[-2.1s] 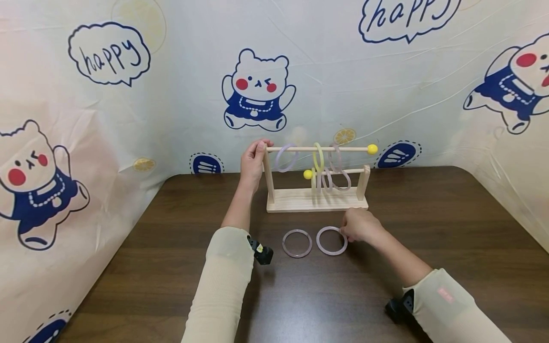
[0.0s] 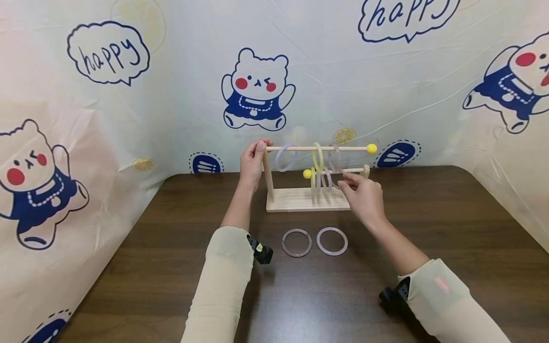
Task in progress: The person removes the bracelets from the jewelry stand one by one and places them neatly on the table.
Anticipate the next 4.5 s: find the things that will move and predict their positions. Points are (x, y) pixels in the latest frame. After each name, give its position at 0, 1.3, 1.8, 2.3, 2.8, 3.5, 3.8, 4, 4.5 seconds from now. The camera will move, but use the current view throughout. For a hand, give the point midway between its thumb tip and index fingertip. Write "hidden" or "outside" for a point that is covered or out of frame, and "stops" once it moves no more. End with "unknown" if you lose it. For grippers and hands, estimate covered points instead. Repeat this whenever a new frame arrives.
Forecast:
translucent pink bangle: (335, 157) (336, 157) (335, 157) (336, 156) (338, 155) (340, 153) (342, 153) (343, 153) (347, 152)
right hand: (333, 178) (331, 159) (331, 159) (333, 158) (334, 158) (336, 157) (338, 157) (339, 157) (343, 156)

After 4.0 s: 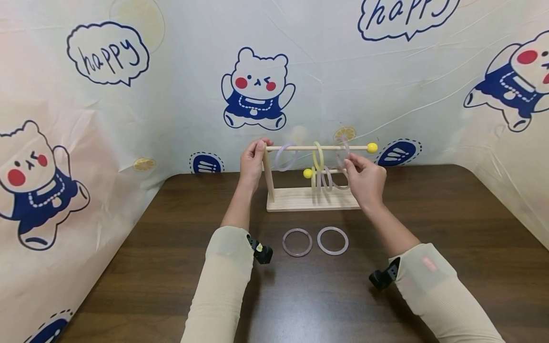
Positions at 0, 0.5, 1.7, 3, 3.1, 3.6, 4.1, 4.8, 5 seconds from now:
translucent pink bangle: (343, 152) (347, 151) (355, 150) (364, 151) (364, 151) (369, 151) (376, 150) (382, 148) (384, 147)
right hand: (339, 157) (343, 156) (351, 155) (359, 156) (360, 155) (363, 155) (366, 155) (374, 152) (375, 151)

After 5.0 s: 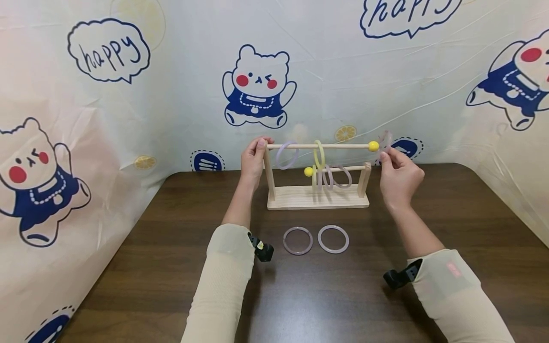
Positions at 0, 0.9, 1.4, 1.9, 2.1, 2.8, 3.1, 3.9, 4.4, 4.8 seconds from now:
translucent pink bangle: (385, 146) (387, 145) (386, 146) (382, 149) (380, 151) (368, 160) (361, 166) (358, 176) (356, 185) (357, 192)
right hand: (377, 149) (382, 149) (382, 151) (381, 153) (380, 154) (373, 160) (365, 166) (362, 177) (360, 185) (362, 192)

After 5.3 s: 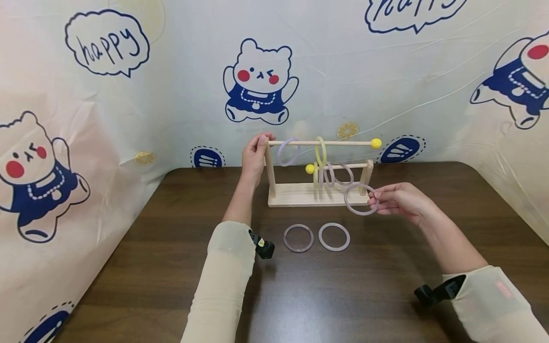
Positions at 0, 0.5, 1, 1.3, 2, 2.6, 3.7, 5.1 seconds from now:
translucent pink bangle: (361, 199) (363, 210) (366, 220) (367, 225) (370, 231) (370, 235) stops
right hand: (364, 197) (366, 205) (368, 214) (369, 218) (371, 225) (370, 228) (374, 232) (369, 222)

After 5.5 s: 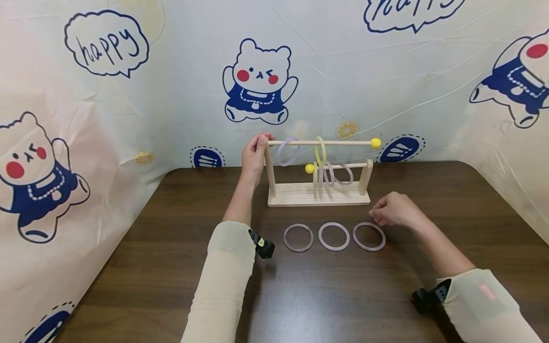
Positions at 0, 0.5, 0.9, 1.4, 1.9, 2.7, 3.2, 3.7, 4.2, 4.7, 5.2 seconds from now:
right hand: (364, 216) (357, 205) (350, 194) (345, 182) (339, 173) (328, 164) (322, 157) (318, 153) (314, 152) (316, 151) (324, 147)

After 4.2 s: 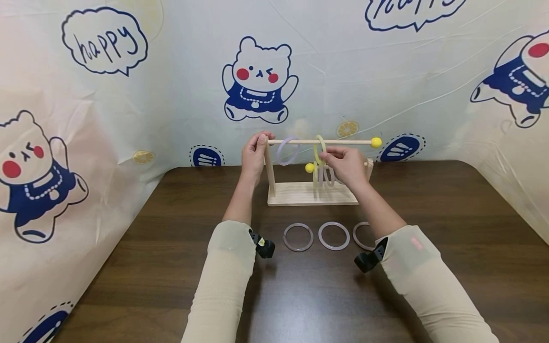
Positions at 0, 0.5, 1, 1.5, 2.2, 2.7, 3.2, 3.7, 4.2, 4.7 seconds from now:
yellow bangle: (320, 150) (323, 149) (328, 144) (334, 142) (340, 141) (344, 141) (348, 142) (351, 141) (355, 141) (361, 142)
right hand: (314, 152) (316, 150) (325, 146) (332, 145) (337, 145) (341, 145) (344, 145) (348, 145) (351, 145) (357, 145)

